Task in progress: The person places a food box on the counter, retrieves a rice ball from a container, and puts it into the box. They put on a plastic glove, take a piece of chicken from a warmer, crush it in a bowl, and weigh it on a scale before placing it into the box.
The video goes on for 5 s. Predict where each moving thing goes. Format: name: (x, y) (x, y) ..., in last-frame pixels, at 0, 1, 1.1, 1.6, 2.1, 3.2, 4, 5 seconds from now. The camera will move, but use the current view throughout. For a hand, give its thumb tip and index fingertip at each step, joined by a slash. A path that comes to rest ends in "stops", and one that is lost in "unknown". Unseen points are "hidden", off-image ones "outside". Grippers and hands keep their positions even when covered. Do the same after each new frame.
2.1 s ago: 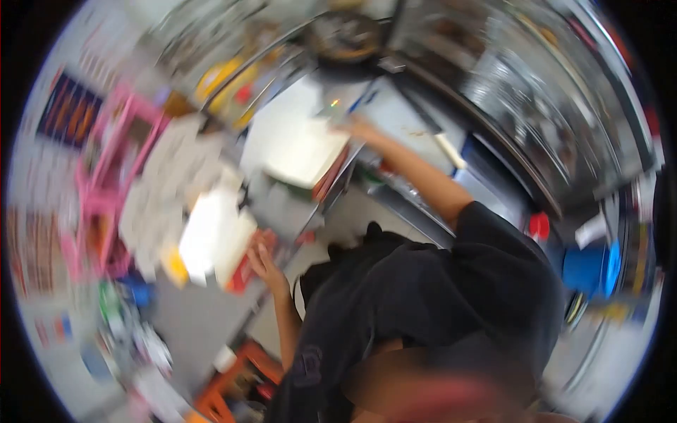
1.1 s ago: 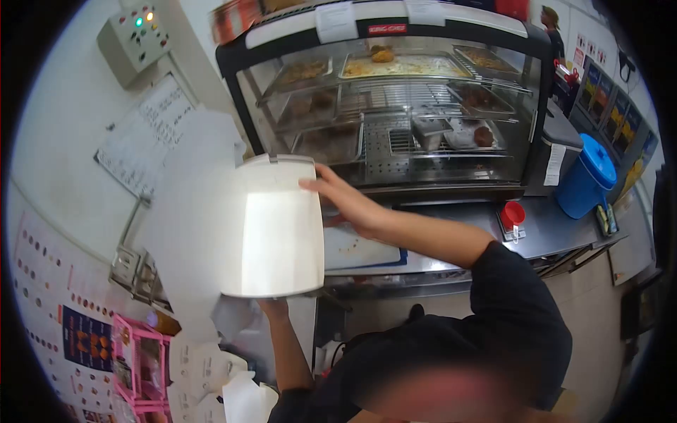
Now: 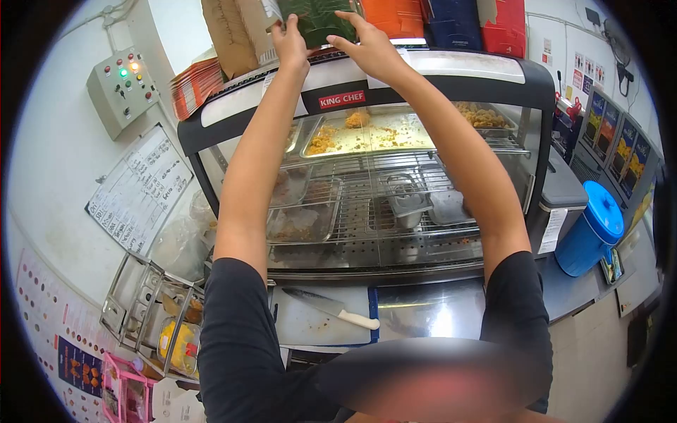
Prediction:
green paper food box: (315, 19) (316, 41) (316, 42) (324, 39) (333, 36) (333, 36) hidden hidden
sliding glass warmer door: (450, 185) (450, 185) (450, 185) (450, 185) (450, 185) (446, 185) (358, 197) (439, 195)
left hand: (292, 15)/(287, 15) (135, 208)/(137, 173) (114, 236)/(107, 200) outside unknown
right hand: (328, 41)/(338, 16) (325, 42)/(332, 37) (323, 40)/(329, 36) (474, 370)/(466, 327) (533, 389)/(534, 381) (525, 190)/(535, 188) (407, 215)/(419, 197) (616, 178)/(621, 168)

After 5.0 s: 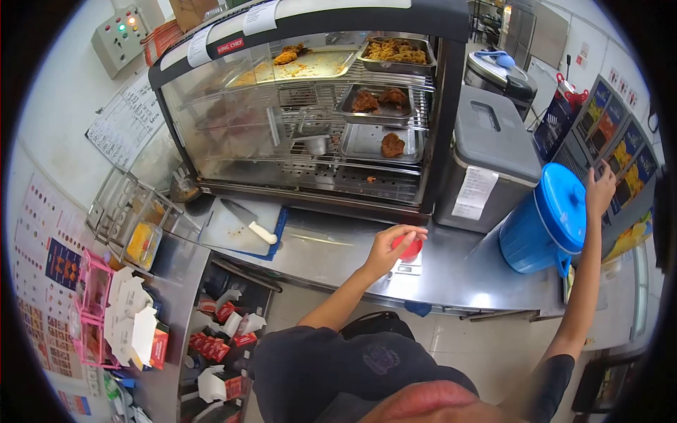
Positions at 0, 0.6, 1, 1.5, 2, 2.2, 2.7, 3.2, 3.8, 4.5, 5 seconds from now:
red and white paper food box: (149, 341) (149, 341) (149, 341) (149, 341) (149, 341) (149, 341) (149, 341) (149, 341) (149, 341) (158, 341) (174, 350)
round blue container lid: (565, 206) (567, 203) (580, 157) (510, 140) (596, 183) (606, 219) (569, 209) (562, 200) stops
paper-wrapped rice ball: hidden hidden (580, 209) (560, 216) (558, 205) (573, 186) (432, 324) (300, 363) (192, 340) (158, 344) (179, 355)
sliding glass warmer door: (277, 127) (277, 127) (277, 127) (277, 127) (277, 127) (277, 127) (277, 127) (277, 127) (259, 145) (305, 128) (335, 137)
left hand: (414, 234)/(423, 231) (465, 210)/(468, 207) (487, 236)/(486, 230) (557, 232)/(556, 209) (553, 223)/(555, 196) (570, 206)/(565, 175) (428, 324)/(414, 301) (282, 366)/(294, 348) (182, 349)/(183, 335) (148, 338)/(152, 341) (167, 352)/(171, 353)
right hand: (591, 168)/(602, 159) (570, 195)/(579, 187) (584, 138)/(586, 127) (508, 124)/(506, 108) (603, 166)/(603, 153) (614, 205)/(614, 198) (575, 193)/(580, 176) (518, 157)/(524, 137) (278, 134)/(278, 128) (311, 127)/(315, 125) (391, 134)/(396, 129)

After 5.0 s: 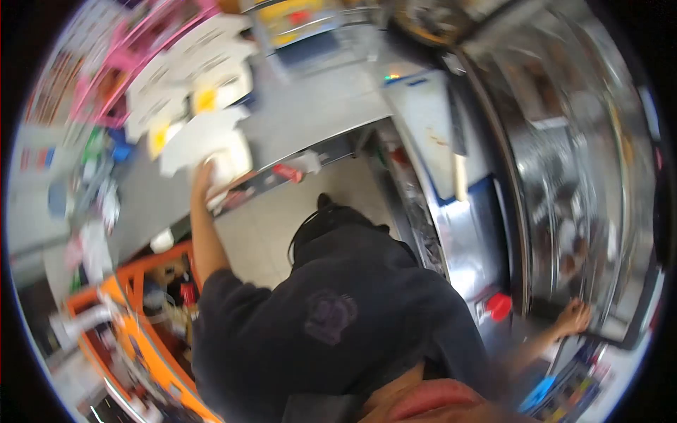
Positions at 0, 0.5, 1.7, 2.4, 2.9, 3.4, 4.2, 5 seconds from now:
red and white paper food box: (217, 159) (222, 164) (213, 153) (211, 158) (211, 158) (212, 156) (213, 154) (224, 141)
sliding glass warmer door: (577, 243) (586, 256) (600, 219) stops
sliding glass warmer door: (545, 106) (545, 106) (543, 82) (598, 165) (587, 153) stops
left hand: (210, 162)/(211, 161) (220, 169)/(208, 154) (242, 164)/(227, 143) (250, 148)/(245, 139) (248, 150)/(245, 140) (248, 147)/(246, 139) (256, 157)/(233, 131) (251, 145)/(231, 134)
right hand: (580, 300)/(583, 302) (577, 322)/(576, 323) (515, 22)/(517, 13) (570, 111)/(576, 120) (242, 127)/(247, 123) (242, 126)/(246, 126) (251, 133)/(254, 132) (423, 28)/(424, 31)

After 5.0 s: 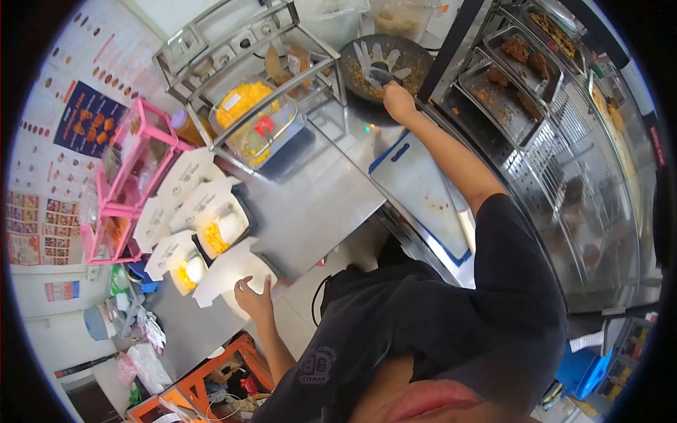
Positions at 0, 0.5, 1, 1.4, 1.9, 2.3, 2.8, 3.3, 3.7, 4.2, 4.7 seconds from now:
clear plastic glove: (380, 66) (380, 59) (385, 53) (378, 55) (418, 64) (455, 95) (479, 114) (469, 111) (444, 121) (423, 139) (427, 131)
left hand: (270, 279)/(248, 273) (363, 122)/(364, 122) (377, 65)/(378, 69) (385, 70)/(383, 69) (414, 105)/(415, 95) (470, 149)/(475, 139) (481, 167)/(488, 158) (490, 162)/(505, 149) (460, 165)/(461, 155) (439, 165)/(437, 157) (442, 166)/(440, 160)
right hand: (384, 95)/(385, 96) (383, 79)/(384, 78) (377, 81)/(376, 76) (390, 76)/(384, 73) (441, 75)/(410, 68) (483, 100)/(459, 79) (482, 119)/(477, 105) (477, 109)/(455, 105) (478, 123)/(434, 120) (444, 125)/(408, 135) (448, 128)/(419, 140)

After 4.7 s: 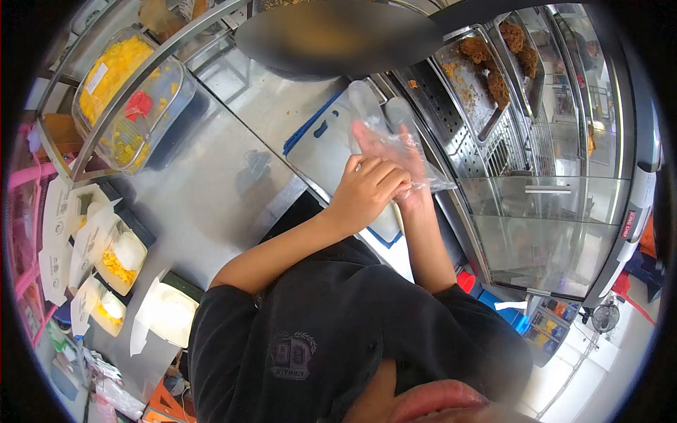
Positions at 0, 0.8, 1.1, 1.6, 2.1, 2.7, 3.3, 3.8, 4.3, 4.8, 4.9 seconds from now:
clear plastic glove: (392, 137) (410, 141) (438, 162) (476, 199) (475, 173) (472, 67) (474, 90) (478, 115) (316, 23) (354, 14) (350, 12)
fried chicken piece: (475, 50) hidden hidden hidden hidden (472, 49) (466, 62) (480, 90) (294, 12) (302, 16) (302, 16)
left hand: (404, 188)/(404, 181) (410, 195)/(408, 190) (424, 216)/(424, 210) (468, 258)/(471, 254) (431, 262)/(433, 254) (240, 277)/(234, 268) (237, 230)/(235, 220) (221, 218)/(219, 213) (233, 231)/(228, 237) (236, 236)/(231, 243) (236, 236)/(231, 242)
right hand: (413, 124)/(364, 128) (428, 131)/(392, 121) (471, 165)/(432, 128) (509, 199)/(490, 156) (512, 159)/(478, 112) (459, 41)/(483, 40) (453, 63)/(473, 55) (497, 98)/(472, 72) outside (329, 16)/(339, 19) (327, 13)/(334, 17)

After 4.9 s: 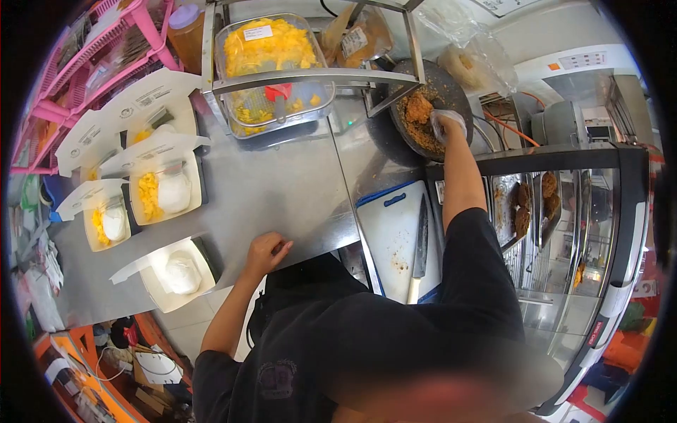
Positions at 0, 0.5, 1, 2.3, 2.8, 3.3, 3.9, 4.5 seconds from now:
clear plastic glove: (449, 124) (506, 95) (433, 121) (445, 117) (450, 134) (421, 114) (440, 136) (272, 296)
fried chicken piece: (418, 108) (418, 108) (415, 110) (419, 111) (420, 113) (415, 100) (441, 114) (239, 270)
black stone pestle: (441, 112) (485, 73) hidden hidden hidden hidden hidden hidden
left hand: (290, 244)/(281, 246) (290, 243)/(282, 244) (290, 242)/(281, 243) (290, 240)/(281, 243) (290, 240)/(281, 242) (290, 240)/(281, 243) (289, 240)/(281, 243) (209, 307)/(201, 294)
right hand: (433, 116)/(436, 121) (475, 72)/(484, 73) (430, 102)/(438, 97) (430, 108)/(439, 98) (435, 128)/(450, 118) (410, 97)/(440, 101) (459, 117)/(449, 104) (237, 272)/(230, 256)

